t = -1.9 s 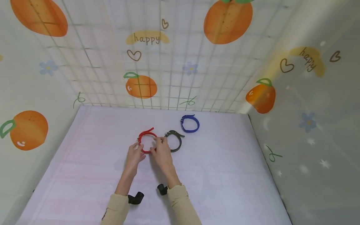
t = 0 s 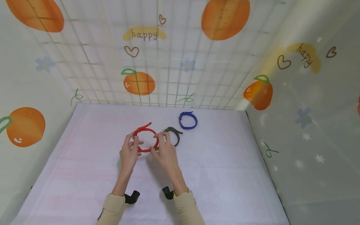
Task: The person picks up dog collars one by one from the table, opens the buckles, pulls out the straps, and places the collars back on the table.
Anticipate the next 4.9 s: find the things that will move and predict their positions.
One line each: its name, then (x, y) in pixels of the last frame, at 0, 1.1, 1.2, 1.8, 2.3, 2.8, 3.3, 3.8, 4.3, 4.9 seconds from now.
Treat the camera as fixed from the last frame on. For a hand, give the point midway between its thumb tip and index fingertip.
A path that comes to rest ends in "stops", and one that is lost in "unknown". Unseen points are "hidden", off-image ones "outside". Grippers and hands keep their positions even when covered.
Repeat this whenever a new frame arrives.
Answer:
red dog collar: (146, 139) (149, 147) (150, 147) (153, 146) (155, 148) (156, 149) (158, 152) (156, 154) stops
left hand: (151, 134) (159, 140) (159, 140) (162, 140) (164, 140) (165, 141) (164, 142) stops

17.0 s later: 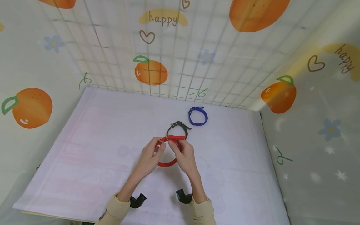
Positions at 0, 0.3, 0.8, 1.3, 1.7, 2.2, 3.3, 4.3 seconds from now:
red dog collar: (168, 151) (167, 151) (167, 153) (166, 153) (166, 154) (166, 154) (165, 157) (165, 159)

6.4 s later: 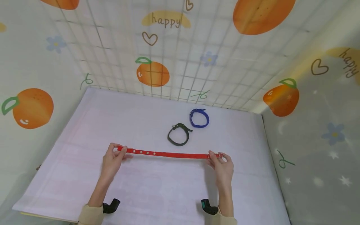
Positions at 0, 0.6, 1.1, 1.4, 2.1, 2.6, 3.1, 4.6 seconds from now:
red dog collar: (169, 154) (169, 163) stops
dark green dog collar: (178, 134) (178, 134) (178, 134) (178, 134) (178, 134) (178, 134) (178, 134) (175, 141)
left hand: (139, 146) (141, 153) (140, 155) (139, 156) (137, 147) (155, 135) (178, 127) (182, 130)
right hand: (225, 150) (221, 162) (223, 167) (224, 166) (224, 164) (218, 144) (203, 134) (197, 138)

